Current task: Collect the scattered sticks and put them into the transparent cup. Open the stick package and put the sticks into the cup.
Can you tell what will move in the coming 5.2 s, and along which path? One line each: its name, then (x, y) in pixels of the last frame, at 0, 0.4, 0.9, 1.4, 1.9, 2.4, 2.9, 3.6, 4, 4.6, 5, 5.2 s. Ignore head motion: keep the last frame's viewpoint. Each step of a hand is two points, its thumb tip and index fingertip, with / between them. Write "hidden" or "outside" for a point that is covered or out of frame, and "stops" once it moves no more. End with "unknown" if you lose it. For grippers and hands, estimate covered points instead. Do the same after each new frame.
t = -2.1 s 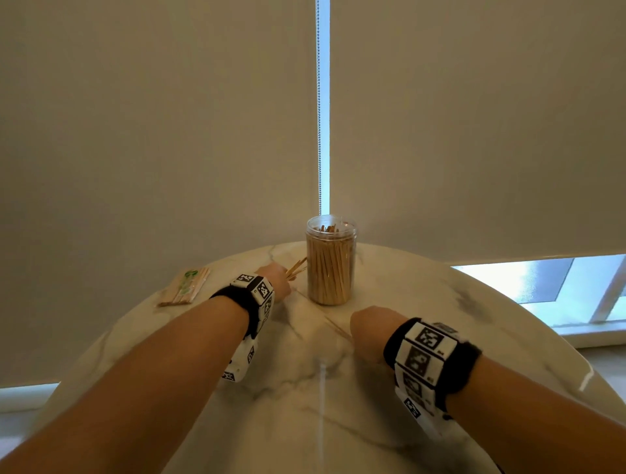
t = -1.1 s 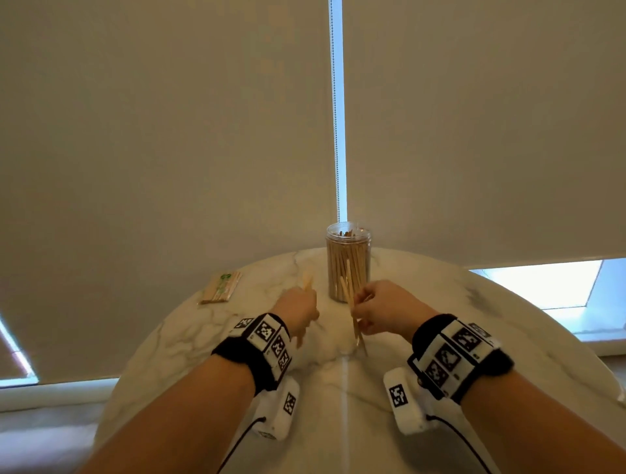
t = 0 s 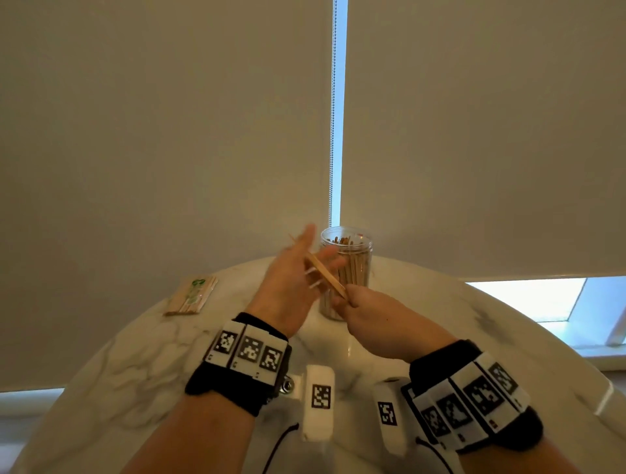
small bunch of wooden sticks: (327, 275) (327, 282) (332, 287) (346, 253) (359, 235) (352, 232) hidden hidden hidden hidden hidden hidden
clear plastic stick package with green label: (191, 295) (191, 295) (191, 295) (191, 295) (191, 295) (191, 295) (191, 295) (191, 295) (212, 302) (249, 315) (304, 329) (316, 261)
left hand: (312, 227)/(322, 239) (308, 243)/(324, 234) (291, 237)/(305, 256) (312, 255)/(315, 249) (377, 254)/(320, 223) (371, 258)/(321, 228) (370, 257)/(321, 228) (370, 265)/(305, 221) (221, 286)/(207, 285) (239, 325)/(246, 305) (290, 291)/(280, 252) (308, 255)/(292, 248)
right hand: (332, 293)/(334, 312) (327, 296)/(348, 326) (321, 303)/(339, 308) (382, 240)/(369, 260) (362, 198)/(363, 209) (351, 202)/(357, 207) (348, 232)/(356, 235) (341, 231)/(341, 234) (325, 257)/(331, 269) (304, 332)/(302, 331) (334, 302)/(328, 302) (354, 271)/(344, 274)

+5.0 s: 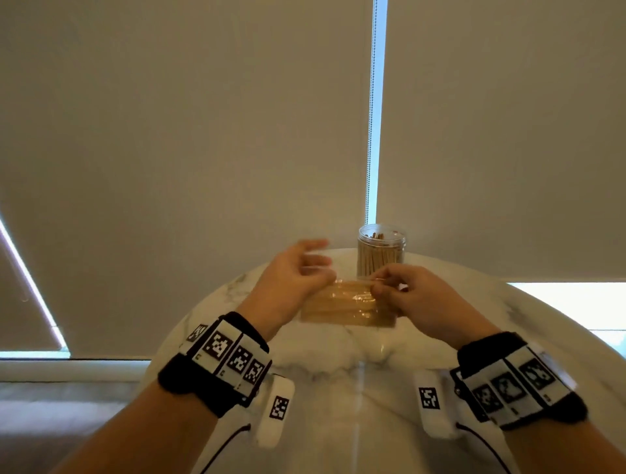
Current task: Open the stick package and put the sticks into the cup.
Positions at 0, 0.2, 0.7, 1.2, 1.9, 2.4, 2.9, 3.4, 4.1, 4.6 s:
clear plastic stick package with green label: (348, 303) (359, 249) (354, 280) (333, 280) (307, 258) (353, 243) (348, 243) (346, 244) (340, 241) (326, 286)
thick bundle of wooden sticks: hidden hidden hidden hidden hidden (361, 280) (358, 278) (364, 281) (369, 277) (399, 275)
left hand: (337, 273)/(328, 243) (352, 244)/(337, 240) (369, 266)/(366, 266) (345, 266)/(343, 269) (304, 230)/(307, 225) (343, 209)/(350, 204) (338, 225)/(344, 208) (349, 233)/(343, 217) (349, 233)/(342, 223) (323, 273)/(303, 264)
right hand: (373, 284)/(367, 285) (389, 259)/(381, 262) (377, 287)/(380, 288) (361, 283)/(364, 283) (383, 278)/(370, 303) (371, 302)/(354, 304) (372, 297)/(358, 308) (376, 297)/(361, 305) (387, 279)/(376, 309) (416, 281)/(409, 299)

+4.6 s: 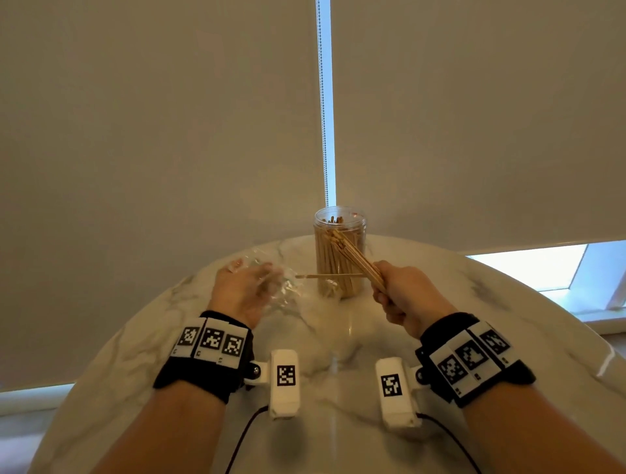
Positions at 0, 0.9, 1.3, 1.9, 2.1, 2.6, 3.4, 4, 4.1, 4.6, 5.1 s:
clear plastic stick package with green label: (277, 282) (248, 300) (235, 307) stops
thick bundle of wooden sticks: (359, 261) (339, 269) (345, 285) (349, 286) (351, 285) (362, 256) (367, 234) (353, 185) (349, 191) (348, 196) (340, 208)
left hand: (275, 266)/(253, 257) (308, 212)/(312, 224) (339, 249)/(342, 267) (349, 250)/(336, 290) (351, 257)/(325, 300) (336, 247)/(340, 274) (329, 230)/(349, 249) (369, 230)/(307, 203) (365, 233)/(315, 207) (362, 238)/(318, 209) (361, 237)/(317, 211)
right hand: (378, 265)/(371, 287) (370, 260)/(363, 289) (372, 267)/(363, 291) (367, 263)/(372, 295) (363, 249)/(366, 285) (338, 245)/(332, 250) (358, 221)/(346, 234) (345, 173)/(346, 187) (339, 181)/(342, 192) (335, 197)/(343, 201) (334, 213)/(336, 212)

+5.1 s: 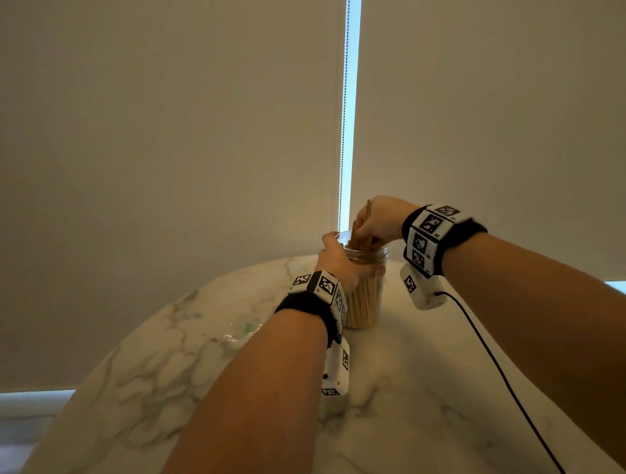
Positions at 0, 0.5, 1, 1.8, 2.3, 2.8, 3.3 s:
thick bundle of wooden sticks: (361, 233) (357, 253) (356, 247) hidden hidden hidden hidden
left hand: (382, 266)/(334, 233) (382, 266)/(335, 233) (383, 268)/(335, 233) (380, 269)/(333, 234) (385, 271)/(337, 233) (385, 272)/(323, 242) (246, 319)/(265, 314)
right hand: (354, 238)/(357, 237) (344, 237)/(355, 238) (353, 239)/(360, 237) (355, 237)/(356, 238) (362, 236)/(358, 237) (365, 237)/(363, 248) (372, 275)/(364, 274)

